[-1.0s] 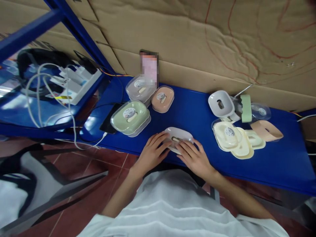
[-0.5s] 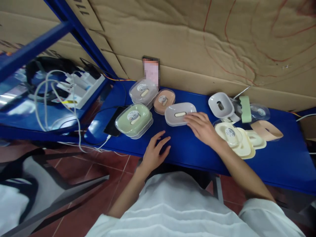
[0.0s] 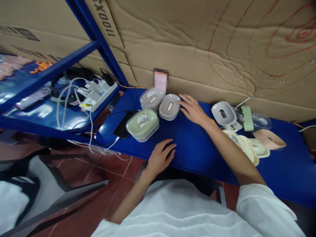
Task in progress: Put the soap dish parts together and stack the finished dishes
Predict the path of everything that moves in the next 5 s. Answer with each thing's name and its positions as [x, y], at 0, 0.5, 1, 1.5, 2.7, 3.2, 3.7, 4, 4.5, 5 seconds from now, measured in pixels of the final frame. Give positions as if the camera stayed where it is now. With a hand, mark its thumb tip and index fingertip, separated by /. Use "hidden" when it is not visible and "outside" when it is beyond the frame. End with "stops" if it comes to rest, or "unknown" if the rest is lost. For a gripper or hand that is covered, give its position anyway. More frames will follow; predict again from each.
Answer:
lavender soap dish with cream base: [170, 106] [171, 108] [185, 139] [185, 139] [182, 141] [183, 141] [184, 142] [183, 140] [174, 109] [171, 103]
clear lid with sticker: hidden hidden hidden hidden [182, 139] [183, 139] [183, 140] [183, 138] [175, 107] [172, 101]
lavender slotted tray: [223, 113] [223, 113] [224, 112] [204, 116] [204, 116] [204, 116] [204, 116] [204, 116] [204, 116] [201, 117]
left hand: [173, 150]/[177, 144] [172, 150]/[176, 144] [179, 153]/[182, 146] [177, 152]/[181, 146] [178, 151]/[175, 136] [178, 151]/[177, 135] [178, 152]/[178, 136] [178, 151]/[178, 137] [173, 149]/[173, 137] [175, 151]/[178, 141]
right hand: [182, 108]/[176, 104] [180, 115]/[172, 112] [216, 127]/[210, 122] unknown

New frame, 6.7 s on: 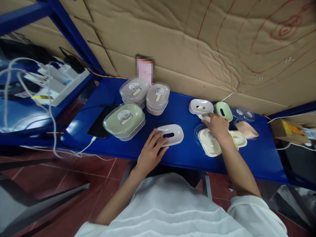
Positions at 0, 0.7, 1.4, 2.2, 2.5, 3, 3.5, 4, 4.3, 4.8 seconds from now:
lavender slotted tray: [169, 135] [169, 132] [171, 136] [172, 138] [167, 139] [169, 139] [169, 140] [165, 141] [159, 128] [159, 128]
cream soap dish base: [205, 119] [174, 143] hidden hidden hidden hidden hidden hidden hidden hidden
clear lid with sticker: [207, 138] [207, 138] [207, 138] [187, 134] [168, 137] [169, 137] [169, 138] [166, 139] [160, 126] [160, 126]
cream soap dish base: [210, 143] [210, 143] [210, 143] [210, 143] [210, 143] [210, 143] [210, 143] [210, 143] [207, 139] [188, 143]
pale yellow soap dish base: [226, 141] [226, 141] [226, 141] [226, 141] [226, 141] [226, 141] [226, 141] [226, 141] [227, 140] [194, 130]
cream soap dish base: [238, 139] [238, 139] [238, 139] [238, 139] [238, 139] [238, 139] [238, 139] [238, 139] [238, 139] [230, 137]
left hand: [166, 147]/[168, 139] [163, 145]/[166, 137] [167, 148]/[171, 141] [166, 148]/[163, 129] [166, 148]/[161, 129] [166, 149]/[162, 130] [166, 150]/[163, 131] [157, 158]/[160, 146] [155, 151]/[157, 140] [178, 155]/[183, 148]
right hand: [204, 118]/[209, 117] [183, 146]/[177, 144] [182, 147]/[176, 141] [186, 145]/[185, 131] [170, 150]/[164, 138] [172, 150]/[162, 141] [171, 152]/[160, 145] [173, 150]/[166, 138] [201, 139]/[203, 127] [226, 136]/[227, 125]

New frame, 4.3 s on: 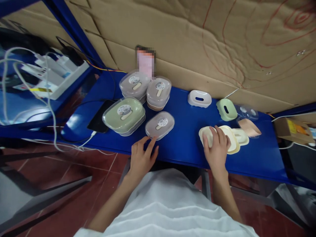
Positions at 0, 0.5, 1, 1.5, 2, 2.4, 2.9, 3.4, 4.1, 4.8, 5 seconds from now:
cream soap dish base: [208, 137] [188, 140] [186, 154] [185, 150] [182, 157] [182, 143] [178, 148] [174, 150] [176, 147] hidden hidden
pale yellow soap dish base: [229, 139] [185, 119] stops
cream soap dish base: [240, 137] [232, 135] [235, 141] stops
peach slotted tray: [249, 128] [249, 128] [256, 129] [253, 124] [230, 133] [224, 134] [224, 134] [224, 134] [224, 134] [181, 147] [179, 148]
clear lid with sticker: [249, 130] [249, 130] [250, 126] [249, 121] [219, 125] [211, 121] [212, 116] [176, 146] [205, 123] [200, 116] [200, 116]
left hand: [155, 147]/[157, 136] [178, 152]/[184, 145] [178, 161]/[179, 159] [181, 162]/[181, 161] [177, 170]/[178, 169] [178, 153]/[177, 151] [170, 159]/[173, 155] [168, 159]/[171, 145] [168, 159]/[170, 153] [169, 156]/[175, 147] [168, 157]/[175, 149]
right hand: [201, 137]/[205, 125] [228, 134]/[229, 123] [249, 130]/[250, 128] [241, 122]/[242, 123] [237, 131]/[232, 133] [230, 127]/[234, 120] [210, 127]/[212, 114] [178, 159]/[174, 147] [203, 133]/[204, 122] [189, 162]/[182, 157] [182, 160]/[176, 155]

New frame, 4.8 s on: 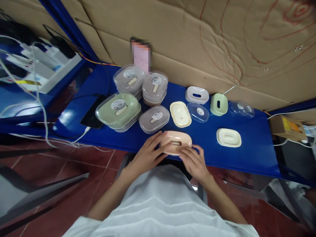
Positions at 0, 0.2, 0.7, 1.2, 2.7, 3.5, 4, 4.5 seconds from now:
pale yellow soap dish base: [180, 114] [180, 114] [178, 115] [192, 129] stops
peach slotted tray: [176, 143] [174, 144] [170, 148] [169, 145] [172, 143] [172, 143] [170, 143] [154, 118]
clear lid with sticker: [198, 112] [198, 112] [198, 112] [198, 112] [200, 113] [173, 142] [171, 142] [155, 116]
left hand: [165, 153]/[171, 143] [165, 153]/[171, 145] [164, 157]/[168, 150] [162, 155]/[166, 148] [165, 153]/[169, 138] [167, 154]/[168, 134] [164, 155]/[162, 139] [150, 143]/[148, 136]
right hand: [185, 158]/[178, 154] [179, 156]/[173, 152] [184, 131]/[181, 124] [211, 137]/[214, 130] [203, 118]/[205, 110] [176, 156]/[176, 141] [177, 154]/[174, 139] [170, 127]/[166, 110]

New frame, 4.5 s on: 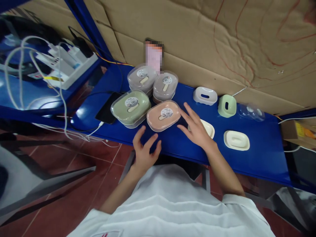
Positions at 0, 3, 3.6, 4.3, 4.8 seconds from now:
lavender slotted tray: [205, 96] [190, 138] [189, 139] [187, 105] [187, 105]
cream soap dish base: [236, 140] [236, 140] [236, 140] [236, 140] [205, 140]
clear lid with sticker: [249, 111] hidden [190, 137] [188, 103] [188, 103]
left hand: [158, 140]/[158, 133] [182, 148]/[180, 125] [182, 149]/[183, 128] [180, 145]/[185, 132] [186, 152]/[192, 143]

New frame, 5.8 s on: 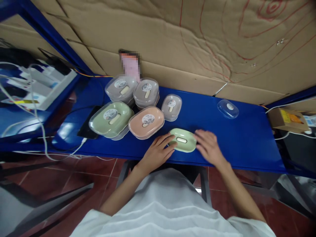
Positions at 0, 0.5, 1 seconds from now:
green slotted tray: [182, 140] [179, 141] [176, 140]
clear lid with sticker: [228, 109] [206, 119] [177, 138]
left hand: [172, 150]/[177, 145] [173, 151]/[173, 137] [175, 151]/[171, 130]
right hand: [196, 144]/[191, 135] [208, 126]/[211, 115] [176, 151]/[177, 136]

